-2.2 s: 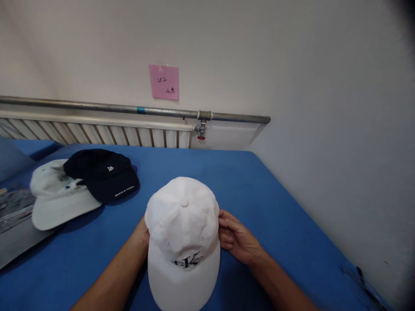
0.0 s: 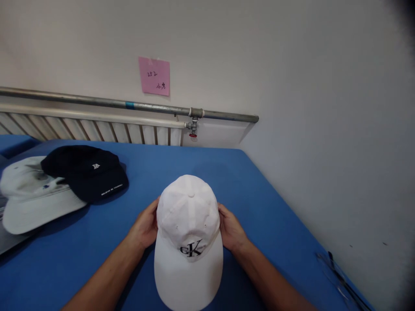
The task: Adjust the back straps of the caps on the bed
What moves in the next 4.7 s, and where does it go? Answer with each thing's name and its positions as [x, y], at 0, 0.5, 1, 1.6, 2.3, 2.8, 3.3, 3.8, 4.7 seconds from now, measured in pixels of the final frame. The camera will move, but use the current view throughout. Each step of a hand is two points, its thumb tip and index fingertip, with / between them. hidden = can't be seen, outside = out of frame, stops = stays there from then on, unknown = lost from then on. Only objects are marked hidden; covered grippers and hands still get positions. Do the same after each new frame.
white CK baseball cap: [189, 236] [189, 236] [190, 236] [195, 232] [197, 228] [192, 229] stops
left hand: [168, 199]/[170, 200] [168, 198]/[170, 201] [166, 199]/[170, 199] [167, 200]/[172, 201] [171, 204]/[175, 206] [170, 205]/[174, 206] [170, 205]/[173, 206] [172, 207]/[177, 204] [170, 218]/[175, 215]
right hand: [211, 202]/[207, 202] [210, 202]/[206, 202] [211, 202]/[206, 201] [216, 199]/[212, 197] [220, 198]/[216, 196] [217, 198]/[211, 196] [215, 199]/[208, 198] [215, 200]/[211, 198] [213, 201]/[210, 204]

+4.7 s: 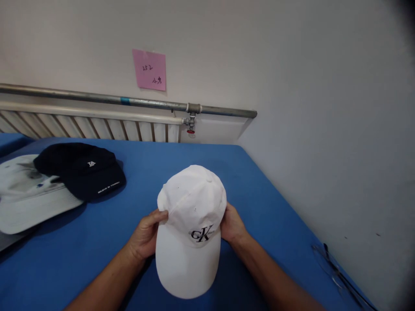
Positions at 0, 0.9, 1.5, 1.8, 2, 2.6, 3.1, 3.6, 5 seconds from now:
white CK baseball cap: [191, 225] [188, 224] [182, 220] [181, 219] [180, 215] [179, 211] [183, 205] [187, 196] [185, 212]
left hand: [170, 213]/[175, 211] [163, 196]/[168, 194] [155, 193]/[160, 189] [154, 192]/[158, 188] [151, 192]/[155, 188] [154, 193]/[158, 189] [164, 195]/[171, 192] [171, 203]/[173, 199] [164, 196]/[170, 206]
right hand: [213, 196]/[210, 199] [214, 195]/[210, 193] [211, 195]/[208, 196] [209, 197]/[206, 197] [207, 200]/[204, 201] [204, 211]/[201, 205] [207, 206]/[206, 202] [209, 201]/[208, 197] [226, 203]/[222, 205]

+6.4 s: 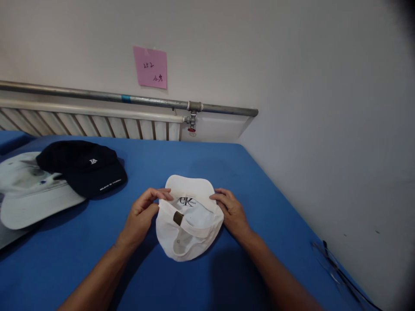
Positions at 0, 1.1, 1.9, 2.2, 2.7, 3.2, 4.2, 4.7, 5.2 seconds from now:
white CK baseball cap: [189, 219] [192, 219] [190, 220] [190, 222] [187, 226] [189, 228] [191, 228] [191, 226] [186, 224]
left hand: [163, 204]/[165, 201] [167, 205]/[170, 205] [174, 208]/[181, 216] [179, 214]/[178, 222] [185, 221]/[184, 229] [189, 227]/[186, 237] [188, 224]/[184, 235] [182, 218]/[176, 229] [183, 214]/[177, 224]
right hand: [217, 200]/[209, 198] [220, 214]/[213, 212] [215, 213]/[207, 215] [213, 216]/[203, 217] [206, 225]/[200, 221] [194, 229]/[199, 239] [208, 219]/[211, 225] [216, 213]/[215, 216] [193, 238]/[196, 236]

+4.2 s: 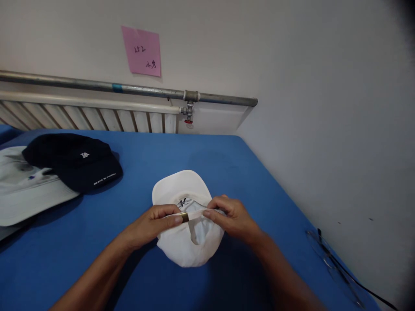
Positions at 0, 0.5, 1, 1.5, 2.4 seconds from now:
left hand: [184, 217]/[180, 227] [178, 211]/[172, 221] [179, 207]/[174, 217] [173, 205]/[167, 214] [171, 207]/[165, 217]
right hand: [204, 211]/[208, 217] [213, 205]/[212, 208] [190, 230]/[193, 228] [193, 225]/[196, 231] [210, 210]/[209, 204]

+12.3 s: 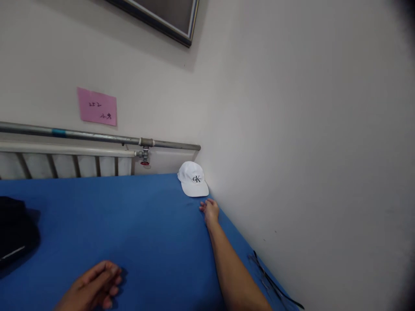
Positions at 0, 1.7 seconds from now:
dark navy baseball cap: [16, 233] [139, 236]
right hand: [206, 196]/[205, 196] [167, 217]/[168, 218]

